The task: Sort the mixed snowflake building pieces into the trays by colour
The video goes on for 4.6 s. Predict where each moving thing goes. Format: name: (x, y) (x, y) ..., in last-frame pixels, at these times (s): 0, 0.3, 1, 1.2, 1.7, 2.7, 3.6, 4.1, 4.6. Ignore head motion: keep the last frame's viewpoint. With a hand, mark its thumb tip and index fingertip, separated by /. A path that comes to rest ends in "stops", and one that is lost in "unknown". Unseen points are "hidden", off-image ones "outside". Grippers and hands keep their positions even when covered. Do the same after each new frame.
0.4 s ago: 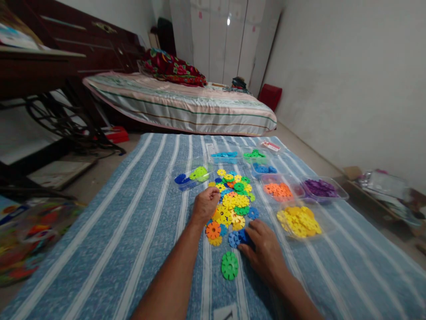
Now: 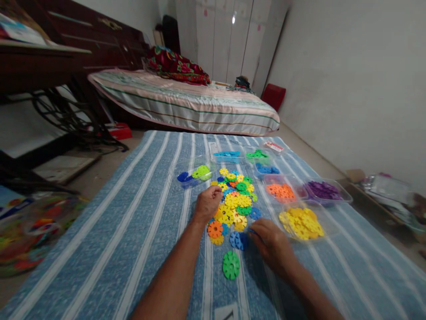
right hand: (252, 233)/(248, 236) (277, 163)/(278, 160) (242, 249)/(242, 239) (244, 248)/(245, 249) (265, 185)/(264, 185) (240, 245)/(237, 241) (215, 233)/(215, 222) (217, 234)/(214, 234) (270, 191)/(269, 188)

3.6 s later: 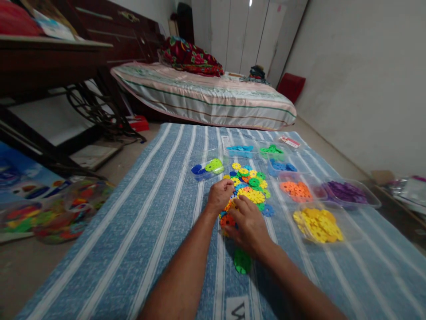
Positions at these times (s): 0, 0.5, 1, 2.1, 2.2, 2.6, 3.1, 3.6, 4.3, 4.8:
orange snowflake piece: hidden hidden hidden (246, 199) (268, 187) hidden hidden hidden hidden hidden
blue snowflake piece: (268, 211) (268, 211) (268, 211) (268, 211) (268, 211) (268, 210) (268, 210) (268, 209) (267, 210) (265, 199)
right hand: (226, 224)/(226, 214) (229, 226)/(226, 226) (285, 188)/(284, 185) (254, 199)/(251, 201) (278, 190)/(275, 190) (269, 212)/(265, 210) (266, 216)/(266, 207) (268, 212)/(265, 216) (263, 211)/(266, 213) (270, 196)/(269, 203)

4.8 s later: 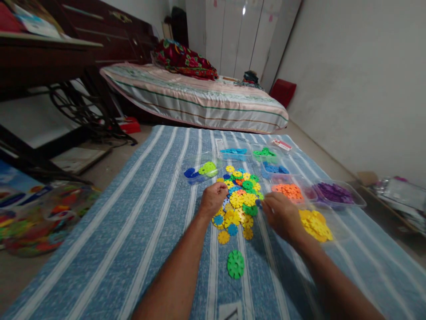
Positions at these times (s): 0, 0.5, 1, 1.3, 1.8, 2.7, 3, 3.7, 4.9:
green snowflake piece: (246, 209) (246, 209) (246, 209) (246, 209) (246, 209) (244, 213) (245, 213) (246, 212) (251, 170)
right hand: (264, 199)/(263, 207) (253, 207)/(252, 210) (255, 212)/(251, 214) (255, 214)/(251, 218) (263, 178)/(262, 184) (245, 221)/(247, 219) (248, 221)/(248, 219) (249, 223)/(247, 221) (253, 176)/(252, 174)

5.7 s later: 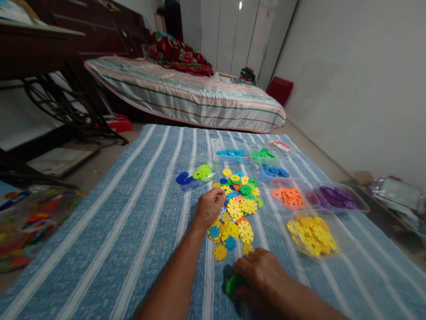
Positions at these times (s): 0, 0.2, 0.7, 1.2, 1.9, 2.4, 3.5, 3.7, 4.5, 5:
large green snowflake piece: (235, 284) (239, 264) (268, 140) hidden hidden hidden hidden hidden hidden hidden
small light blue snowflake piece: (230, 244) (230, 244) (230, 244) (230, 244) (230, 244) (227, 246) (239, 152) hidden hidden hidden
small light blue snowflake piece: (214, 232) (214, 232) (214, 232) (214, 232) (214, 232) (214, 232) hidden hidden (205, 235) (238, 144)
left hand: (224, 197)/(226, 196) (223, 196)/(225, 195) (223, 197)/(225, 196) (223, 197)/(225, 196) (224, 199)/(226, 198) (221, 199)/(222, 196) (210, 235)/(214, 227) (210, 231)/(214, 227) (199, 218)/(204, 214) (198, 218)/(203, 214)
right hand: (236, 297)/(240, 284) (243, 270)/(247, 271) (269, 142)/(269, 149) unknown

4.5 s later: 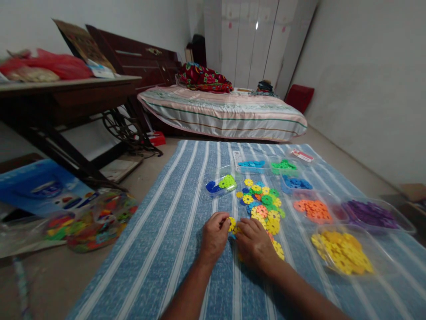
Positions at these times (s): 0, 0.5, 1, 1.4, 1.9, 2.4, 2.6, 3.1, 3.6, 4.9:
small light blue snowflake piece: (232, 236) (260, 155) hidden hidden hidden hidden hidden hidden hidden hidden
yellow snowflake piece: hidden hidden hidden (256, 228) (348, 236) hidden hidden hidden hidden hidden
yellow snowflake piece: hidden hidden hidden hidden hidden hidden hidden (258, 238) (279, 233) hidden
left hand: (227, 220)/(231, 217) (226, 220)/(230, 217) (228, 217)/(227, 213) (232, 217)/(231, 216) (237, 225)/(238, 223) (237, 227)/(240, 226) (237, 225)/(239, 226) (237, 224)/(239, 227) (237, 225)/(239, 228) (237, 206)/(239, 211)
right hand: (239, 239)/(233, 239) (260, 160)/(260, 163) (230, 226)/(230, 223) (250, 225)/(249, 228) (345, 238)/(344, 242) (252, 246)/(252, 227) (250, 243)/(249, 231) (261, 237)/(260, 241) (285, 236)/(282, 238) (292, 233)/(287, 234)

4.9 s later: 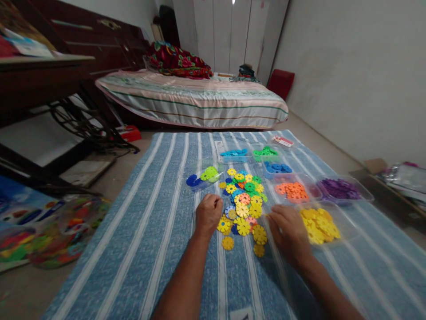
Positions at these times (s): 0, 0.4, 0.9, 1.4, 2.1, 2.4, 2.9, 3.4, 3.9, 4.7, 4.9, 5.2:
yellow snowflake piece: hidden hidden hidden hidden hidden (254, 210) (261, 211) (322, 216) hidden hidden hidden hidden
yellow snowflake piece: hidden hidden hidden (261, 242) (261, 242) (261, 242) (261, 242) (261, 242) (261, 240) (309, 214) hidden hidden
right hand: (272, 218)/(267, 220) (285, 226)/(284, 225) (250, 226)/(251, 226) (257, 217)/(258, 223) (257, 211)/(255, 203) (256, 214)/(255, 207) (262, 211)/(262, 217) (312, 207)/(313, 211) (261, 241)/(261, 237) (305, 216)/(308, 222) (288, 218)/(288, 218) (243, 221)/(240, 208)

